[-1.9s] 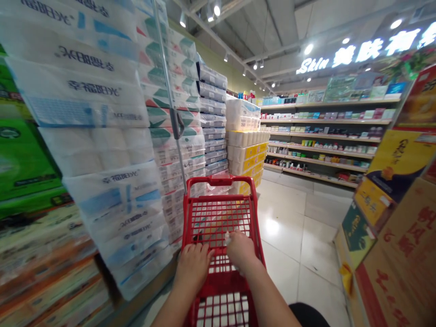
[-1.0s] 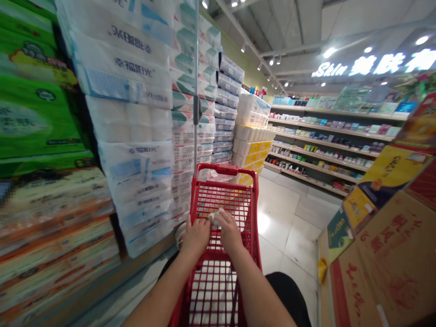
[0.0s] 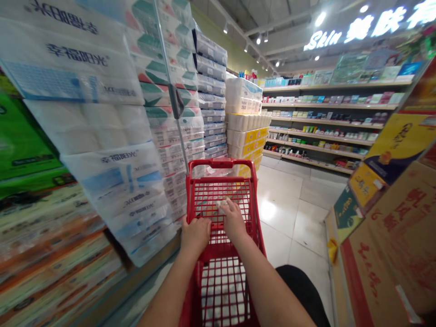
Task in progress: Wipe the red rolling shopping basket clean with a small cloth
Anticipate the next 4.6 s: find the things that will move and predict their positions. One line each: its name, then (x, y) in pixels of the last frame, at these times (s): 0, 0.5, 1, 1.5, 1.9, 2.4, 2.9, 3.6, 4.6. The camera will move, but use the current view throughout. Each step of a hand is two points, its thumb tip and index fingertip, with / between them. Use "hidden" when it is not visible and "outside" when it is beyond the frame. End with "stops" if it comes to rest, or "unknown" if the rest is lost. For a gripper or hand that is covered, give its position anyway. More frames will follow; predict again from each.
small white cloth: (223, 207) (210, 213) (223, 206) (217, 222) (217, 227) (217, 223) (231, 203) (230, 205) (224, 208)
right hand: (229, 217)/(219, 206) (218, 220)/(208, 211) (228, 215)/(220, 208) (221, 225)/(213, 224) (219, 229)/(212, 228) (221, 226)/(213, 225) (234, 212)/(225, 205) (232, 211)/(225, 205) (229, 216)/(219, 209)

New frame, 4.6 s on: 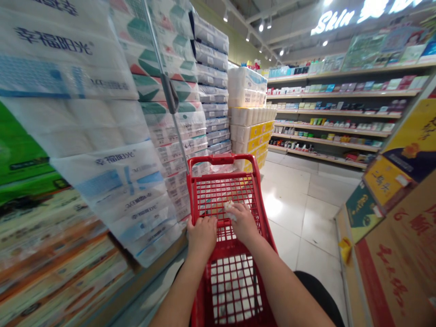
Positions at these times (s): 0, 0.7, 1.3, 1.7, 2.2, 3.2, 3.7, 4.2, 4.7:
small white cloth: (230, 210) (233, 209) (229, 207) (231, 208) (223, 212) (232, 207) (222, 212) (227, 209) (221, 218)
right hand: (236, 218)/(225, 212) (239, 215)/(228, 208) (239, 219)/(228, 202) (241, 215)/(231, 203) (235, 220)/(224, 208) (240, 215)/(230, 204) (235, 221)/(223, 211) (237, 219)/(226, 208) (228, 226)/(222, 224)

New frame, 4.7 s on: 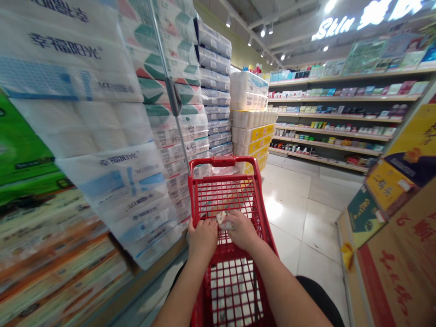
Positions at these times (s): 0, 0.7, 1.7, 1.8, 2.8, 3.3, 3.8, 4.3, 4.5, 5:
small white cloth: (223, 220) (222, 223) (220, 247) (235, 237) (242, 240) (247, 242) (247, 242) (241, 214) (234, 216) (240, 211)
right hand: (229, 228)/(223, 226) (232, 228)/(223, 222) (229, 248)/(218, 243) (239, 237)/(231, 229) (235, 270)/(221, 260) unknown

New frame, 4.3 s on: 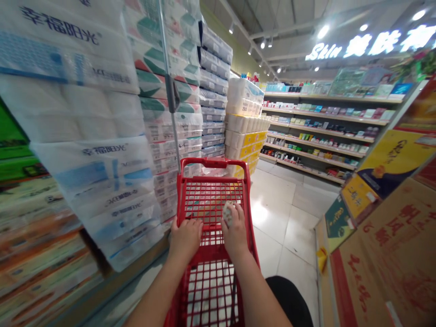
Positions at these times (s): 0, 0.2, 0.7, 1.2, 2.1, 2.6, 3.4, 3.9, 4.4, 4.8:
small white cloth: (228, 214) (221, 217) (227, 212) (218, 217) (223, 214) (215, 221) (209, 218) (230, 210) (219, 215) (220, 216)
right hand: (225, 221)/(227, 206) (224, 229)/(220, 210) (228, 224)/(224, 211) (222, 228)/(218, 210) (225, 224)/(225, 208) (218, 232)/(214, 219) (224, 230)/(211, 215) (236, 223)/(232, 207) (229, 227)/(220, 210) (227, 228)/(218, 214)

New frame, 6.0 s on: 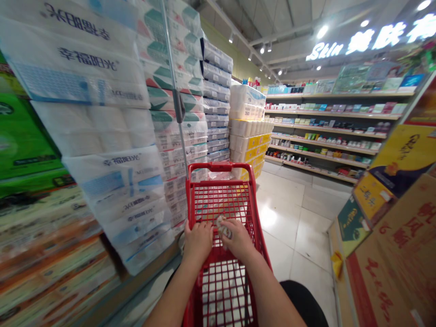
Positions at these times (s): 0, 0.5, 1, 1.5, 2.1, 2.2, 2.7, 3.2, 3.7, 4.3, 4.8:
small white cloth: (223, 227) (230, 224) (226, 226) (232, 231) (227, 234) (229, 228) (229, 222) (229, 219) (234, 218) (232, 219) (238, 217)
right hand: (224, 235)/(219, 224) (235, 222)/(233, 211) (226, 234)/(222, 219) (235, 220)/(235, 217) (233, 238)/(223, 218) (234, 230)/(227, 211) (234, 223)/(231, 211) (231, 223)/(225, 213) (237, 221)/(231, 211) (236, 222)/(228, 212) (242, 220)/(235, 211)

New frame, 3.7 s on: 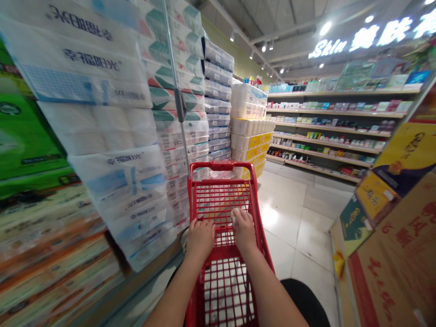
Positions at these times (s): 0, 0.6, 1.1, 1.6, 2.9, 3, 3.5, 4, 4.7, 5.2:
small white cloth: (235, 216) (233, 217) (239, 215) (231, 217) (229, 222) (225, 227) (228, 222) (230, 222) (231, 221) (225, 229)
right hand: (238, 219)/(232, 210) (237, 221)/(229, 210) (242, 219)/(236, 210) (236, 221)/(229, 212) (229, 224)/(224, 216) (225, 228)/(220, 221) (230, 225)/(224, 217) (231, 225)/(225, 218) (232, 225)/(226, 216) (228, 229)/(220, 223)

